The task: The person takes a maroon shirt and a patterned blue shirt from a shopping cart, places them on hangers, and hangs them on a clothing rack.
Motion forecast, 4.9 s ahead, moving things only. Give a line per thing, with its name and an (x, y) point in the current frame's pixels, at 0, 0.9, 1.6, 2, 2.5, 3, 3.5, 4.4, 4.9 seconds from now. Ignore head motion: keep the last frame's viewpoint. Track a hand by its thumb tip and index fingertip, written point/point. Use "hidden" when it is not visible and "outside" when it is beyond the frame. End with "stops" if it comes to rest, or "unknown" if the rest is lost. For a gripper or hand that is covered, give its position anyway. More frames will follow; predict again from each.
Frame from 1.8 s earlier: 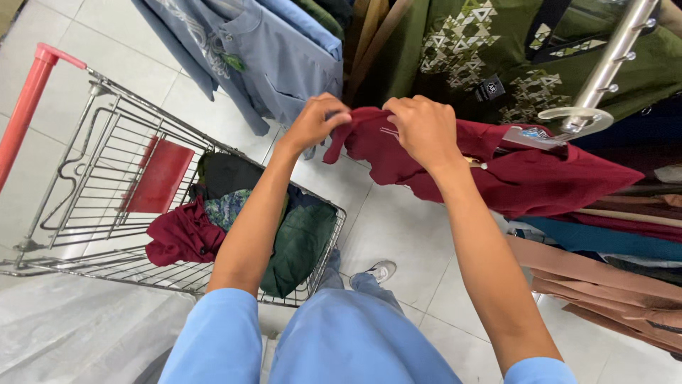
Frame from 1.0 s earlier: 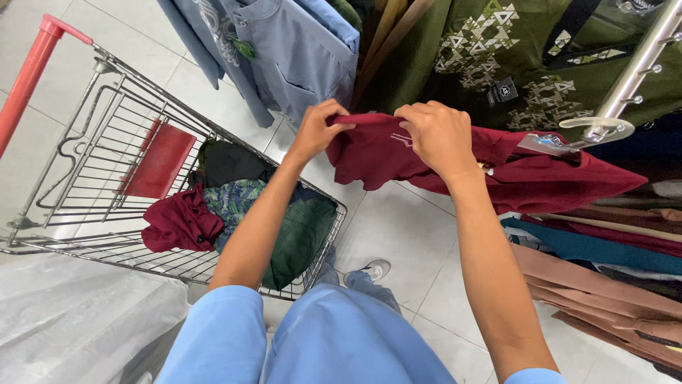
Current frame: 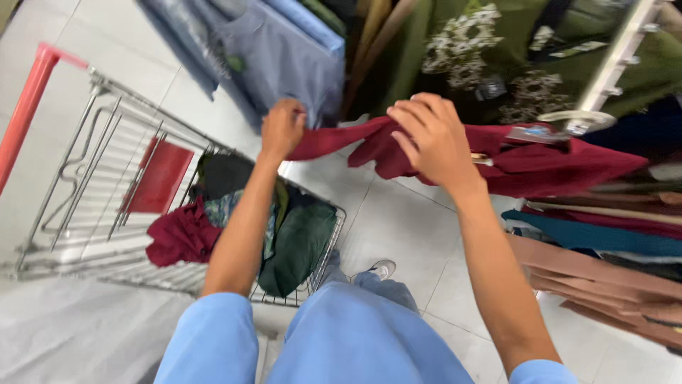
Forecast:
maroon shirt with zigzag print on a hanger: (485, 160) (443, 157) (488, 129) (480, 102) (477, 93) stops
left hand: (303, 115)/(302, 112) (556, 104)/(553, 111) outside outside outside outside outside outside outside
right hand: (391, 130)/(390, 111) (539, 141)/(537, 137) (637, 35)/(627, 26) (597, 40)/(594, 27) outside outside outside outside outside

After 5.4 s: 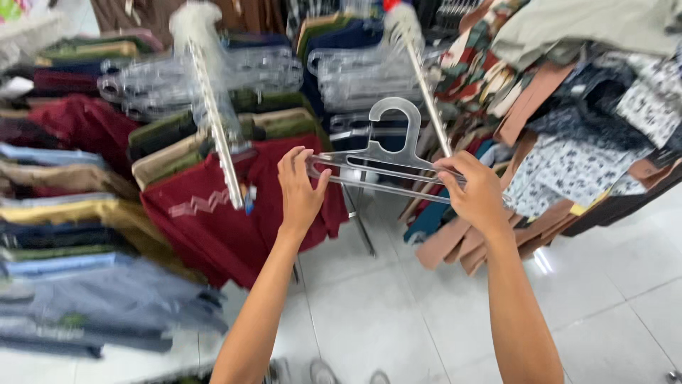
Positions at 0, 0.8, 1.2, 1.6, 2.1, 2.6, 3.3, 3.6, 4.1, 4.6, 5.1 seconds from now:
clear plastic hanger: (386, 169) (258, 225) (252, 230) stops
blue leaf-patterned shirt: outside outside outside outside outside outside outside outside (316, 313) (368, 298) (343, 302)
left hand: (329, 172)/(312, 152) (201, 243)/(198, 241) (199, 259)/(179, 243) outside/(223, 381) outside outside outside outside (305, 317)/(296, 317) (348, 290)/(339, 303) (339, 309)/(340, 302)
right hand: (437, 169)/(432, 167) (298, 209)/(292, 209) (289, 221)/(280, 208) (268, 332)/(264, 325) outside outside outside (259, 373)/(256, 360) (355, 296)/(355, 284) (391, 280)/(393, 276) (343, 316)/(346, 308)

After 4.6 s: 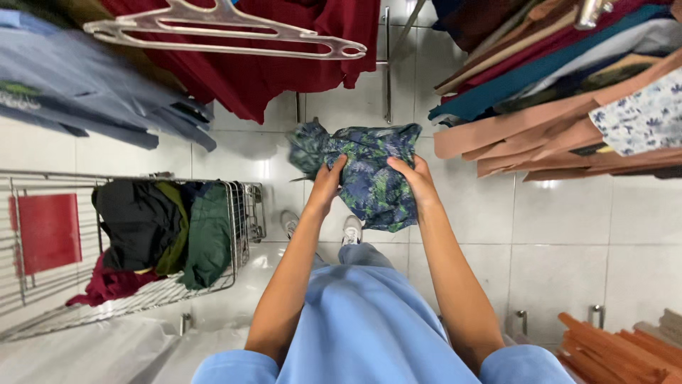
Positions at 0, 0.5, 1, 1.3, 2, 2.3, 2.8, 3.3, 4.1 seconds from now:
blue leaf-patterned shirt: (364, 173) (330, 172) (295, 176) (280, 198) (265, 182) (266, 158) (237, 159) (242, 149) (204, 138)
left hand: (345, 156)/(332, 164) (326, 176)/(331, 167) (280, 193)/(283, 175) (245, 151)/(247, 145) (250, 140)/(253, 130) (242, 134)/(240, 122) (220, 114)/(217, 115) (221, 104)/(220, 95) (191, 85)/(188, 78)
right hand: (399, 161)/(404, 157) (329, 185)/(335, 176) (320, 175)/(326, 174) (335, 152)/(329, 158) (319, 150)/(315, 144) (311, 139)/(309, 121) (291, 112)/(292, 98) (297, 110)/(298, 98) (245, 27)/(246, 20)

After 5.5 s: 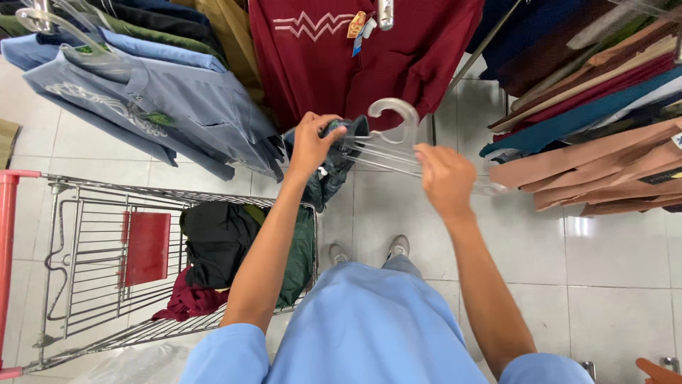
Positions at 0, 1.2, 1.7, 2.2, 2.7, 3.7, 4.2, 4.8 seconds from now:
clear plastic hanger: (396, 153) (349, 134) (349, 135) (343, 132) (361, 135) (385, 139) (405, 136) (419, 130)
blue leaf-patterned shirt: (330, 162) (305, 146) (318, 155) (358, 160) (381, 163) (394, 160) (394, 165) (415, 158)
left hand: (343, 128)/(339, 119) (325, 122)/(320, 111) (329, 130)/(328, 119) (326, 139)/(323, 123) (358, 147)/(354, 127) (365, 146)/(377, 136) (383, 139)/(401, 125) (368, 125)/(370, 114)
right hand: (417, 150)/(417, 147) (441, 143)/(443, 142) (369, 152)/(372, 147) (428, 136)/(421, 127) (429, 144)/(444, 135) (477, 125)/(476, 125) (403, 160)/(408, 156) (457, 137)/(454, 126)

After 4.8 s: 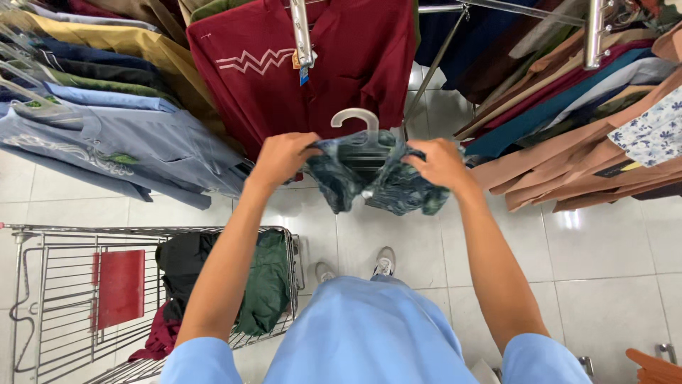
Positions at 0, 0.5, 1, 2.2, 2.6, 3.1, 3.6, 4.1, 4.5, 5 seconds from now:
clear plastic hanger: (368, 153) (338, 137) (318, 88) stops
blue leaf-patterned shirt: (368, 179) (336, 171) (308, 143) (324, 131) (318, 133) (312, 132) (313, 129) (317, 135) (315, 135) (311, 131)
left hand: (317, 152)/(317, 142) (294, 144)/(288, 133) (269, 97)/(262, 89) (319, 143)/(318, 139) (317, 155)/(313, 155) (311, 156)/(303, 154) (305, 149)/(299, 150) (312, 154)/(308, 146) (309, 154)/(312, 147) (306, 152)/(308, 146)
right hand: (406, 156)/(403, 145) (372, 145)/(378, 126) (354, 94)/(352, 86) (332, 152)/(335, 147) (339, 147)/(338, 142) (329, 155)/(332, 142) (331, 147)/(335, 147) (334, 148)/(333, 152) (321, 152)/(340, 151) (335, 148)/(340, 149)

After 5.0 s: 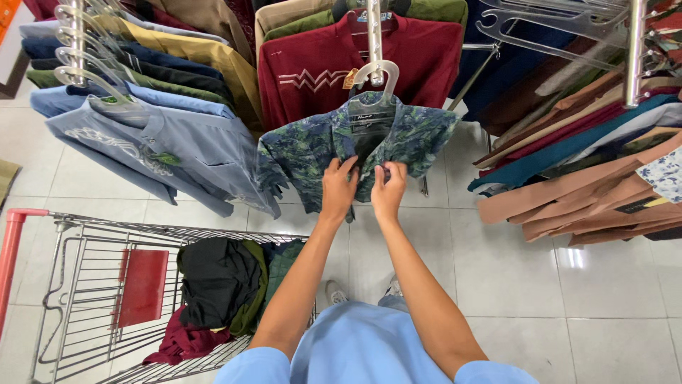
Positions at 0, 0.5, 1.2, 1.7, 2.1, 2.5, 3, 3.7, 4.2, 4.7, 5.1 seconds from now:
left hand: (354, 167)/(356, 161) (353, 163)/(354, 157) (361, 166)/(364, 160) (362, 164)/(358, 167) (370, 169)/(368, 169) (365, 167)/(366, 166) (366, 165)/(367, 164) (368, 168)/(369, 167) (368, 168)/(368, 168) (375, 168)/(373, 163) (372, 168)/(376, 164)

